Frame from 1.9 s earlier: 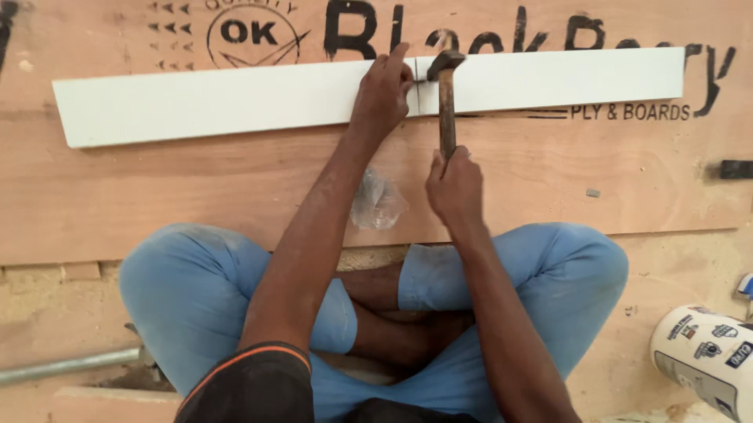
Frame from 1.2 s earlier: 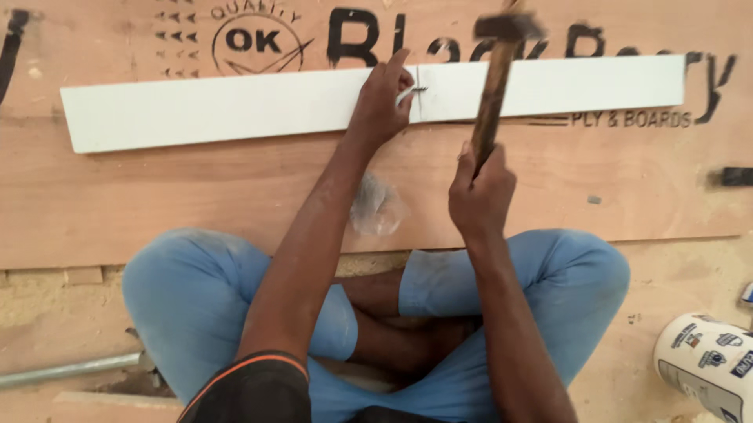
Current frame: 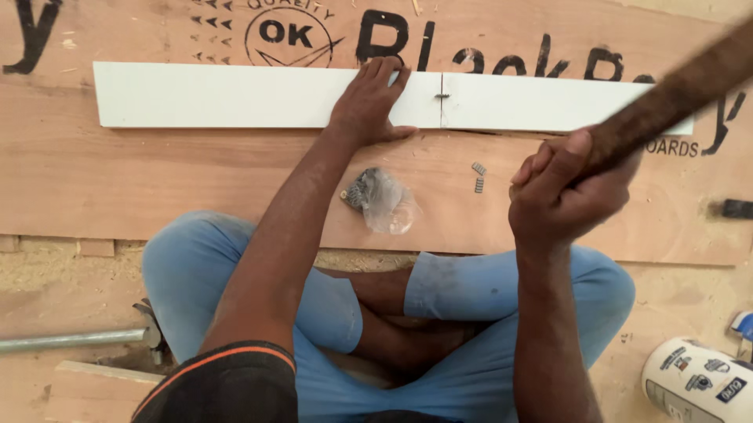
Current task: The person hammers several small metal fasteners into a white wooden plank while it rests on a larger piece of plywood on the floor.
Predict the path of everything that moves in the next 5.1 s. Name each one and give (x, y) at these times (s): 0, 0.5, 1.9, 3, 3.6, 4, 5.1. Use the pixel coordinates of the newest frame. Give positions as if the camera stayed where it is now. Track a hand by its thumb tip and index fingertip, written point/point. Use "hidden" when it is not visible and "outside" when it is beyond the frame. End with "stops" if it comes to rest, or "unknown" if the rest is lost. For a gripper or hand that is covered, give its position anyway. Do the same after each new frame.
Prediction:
long white wooden plank: (400, 100) (401, 93) (389, 106) (398, 95) (394, 91) (389, 102) (388, 109)
wooden-handled hammer: (671, 100) (712, 108) (461, 107) (508, 94) (556, 45) (495, 114) (517, 93)
right hand: (538, 155)/(531, 163) (583, 140)/(571, 142) (460, 142)/(470, 156) (488, 138)/(491, 159) (531, 97)/(526, 132) (483, 138)/(482, 162) (502, 115)/(494, 154)

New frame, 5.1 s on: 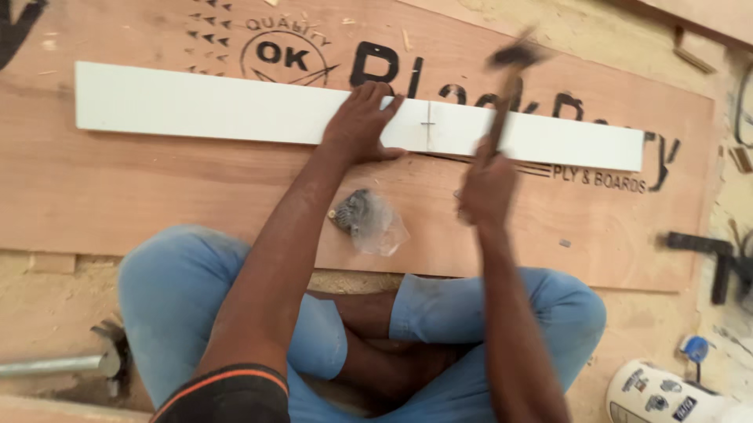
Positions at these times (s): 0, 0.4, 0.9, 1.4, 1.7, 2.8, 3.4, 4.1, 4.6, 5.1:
long white wooden plank: (376, 121) (389, 110) (382, 103) (380, 109) (381, 107) (385, 104) (387, 103) (387, 107) (402, 101) (406, 116)
wooden-handled hammer: (500, 118) (458, 147) (451, 150) (474, 138) (608, 75) (656, 122) (472, 138) (507, 139) (572, 168) (599, 183)
left hand: (399, 150)/(399, 87) (401, 149)/(401, 87) (400, 145)/(401, 82) (401, 140)/(403, 76) (401, 141)/(404, 77) (405, 135)/(410, 73) (407, 136)/(409, 71) (394, 138)/(400, 73) (387, 130)/(376, 82) (380, 143)/(359, 110)
right hand: (486, 136)/(476, 171) (450, 162)/(449, 189) (463, 158)/(458, 184) (456, 161)/(458, 186) (565, 130)/(541, 154) (561, 152)/(536, 171) (467, 166)/(466, 181) (493, 169)/(485, 200) (550, 179)/(525, 205) (580, 191)/(547, 212)

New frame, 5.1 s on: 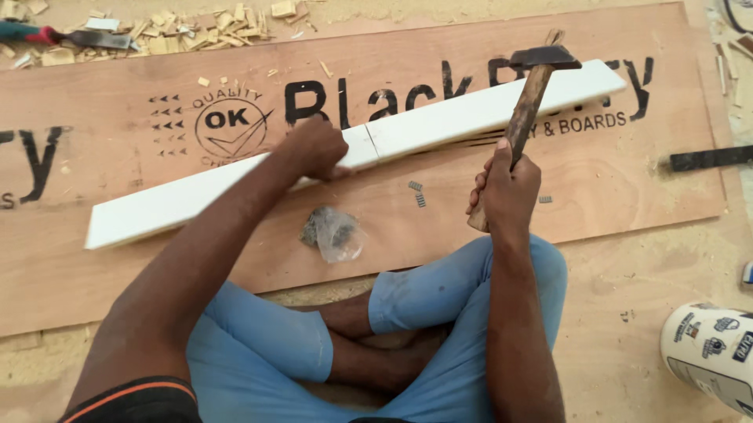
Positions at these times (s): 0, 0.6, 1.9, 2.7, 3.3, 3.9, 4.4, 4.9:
long white wooden plank: (359, 147) (358, 150) (354, 146) (366, 141) (374, 135) (367, 130) (360, 130) (357, 128)
wooden-handled hammer: (519, 127) (515, 126) (505, 122) (509, 133) (476, 144) (445, 151) (445, 151) (442, 144)
left hand: (346, 176)/(319, 158) (345, 182)/(326, 130) (331, 181)/(320, 134) (343, 152)/(326, 125) (347, 146)/(329, 132) (344, 146)/(323, 134) (339, 143)/(316, 128) (341, 142)/(314, 125)
right hand: (504, 141)/(488, 173) (499, 136)/(484, 169) (493, 131)/(477, 164) (495, 141)/(480, 171) (458, 156)/(451, 182) (428, 170)/(429, 191) (427, 168)/(430, 191) (425, 161)/(426, 180)

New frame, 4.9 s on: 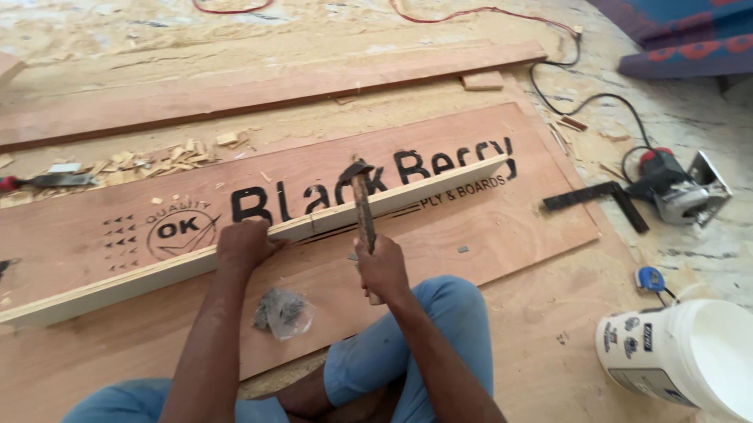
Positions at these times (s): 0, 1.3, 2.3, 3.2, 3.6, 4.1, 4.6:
long white wooden plank: (300, 230) (301, 225) (298, 231) (291, 225) (296, 220) (293, 232) (285, 228)
wooden-handled hammer: (365, 223) (368, 207) (382, 233) (393, 216) stops
left hand: (287, 244)/(262, 235) (289, 239)/(268, 231) (286, 238)/(259, 214) (259, 265)/(235, 223) (259, 257)/(236, 232) (248, 265)/(244, 258) (234, 255)/(223, 245)
right hand: (355, 239)/(360, 255) (357, 248)/(363, 256) (375, 246)/(378, 270) (387, 229)/(385, 256) stops

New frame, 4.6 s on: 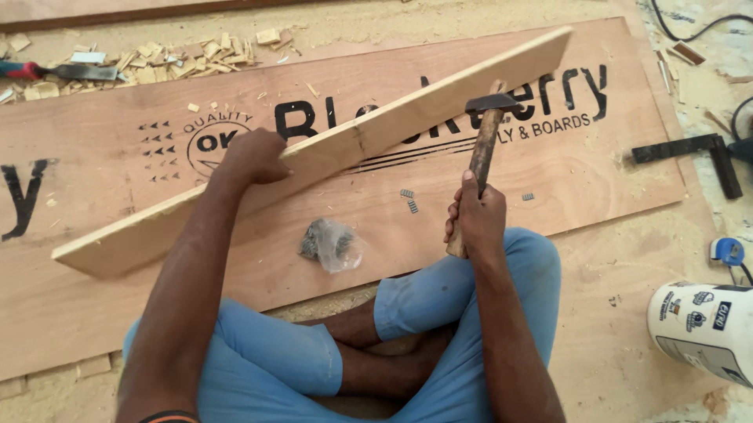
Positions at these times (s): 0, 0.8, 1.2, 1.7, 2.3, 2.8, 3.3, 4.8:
long white wooden plank: (341, 149) (348, 145) (347, 145) (323, 156) (303, 292) (333, 340) (387, 381) (319, 156)
wooden-handled hammer: (481, 160) (494, 158) (485, 149) (533, 188) hidden hidden (460, 192) (460, 192)
left hand: (287, 172)/(276, 160) (327, 179)/(314, 129) (328, 183)/(314, 134) (314, 180)/(284, 164) (292, 375)/(241, 314) outside/(267, 372) outside (323, 138)/(283, 159)
right hand: (471, 169)/(460, 199) (483, 166)/(470, 196) (471, 162)/(465, 188) (507, 194)/(504, 209) (425, 181)/(413, 176) (479, 208)/(460, 194) (591, 233)/(549, 206) (507, 170)/(492, 185)

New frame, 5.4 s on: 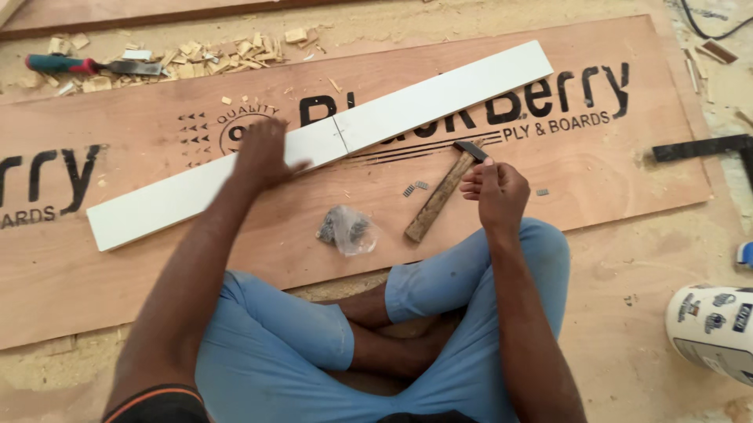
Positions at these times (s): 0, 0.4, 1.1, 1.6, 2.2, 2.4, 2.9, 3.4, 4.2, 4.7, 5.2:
long white wooden plank: (329, 140) (322, 136) (327, 136) (322, 167) (310, 154) (321, 155) (321, 153) (327, 148) (319, 170) (321, 155) (315, 158)
wooden-handled hammer: (445, 188) (445, 188) (445, 188) (445, 188) (445, 188) (451, 181) (400, 146) (334, 165) (329, 173) (335, 175) (412, 169)
left hand: (306, 164)/(278, 121) (345, 161)/(314, 114) (336, 156)/(314, 130) (322, 152)/(317, 168) (297, 157)/(291, 146) (306, 169)/(291, 150) (297, 173)/(285, 161) (300, 176)/(291, 167) (290, 173)/(287, 167) (291, 170)/(288, 160) (295, 183)/(277, 165)
right hand: (490, 158)/(475, 172) (483, 155)/(469, 168) (473, 159)/(464, 172) (467, 163)/(459, 176) (443, 184)/(457, 207) (434, 188)/(449, 192) (420, 164)/(414, 176) (366, 175)/(382, 179) (361, 163)/(382, 176) (359, 179)/(380, 202) (434, 178)/(439, 206)

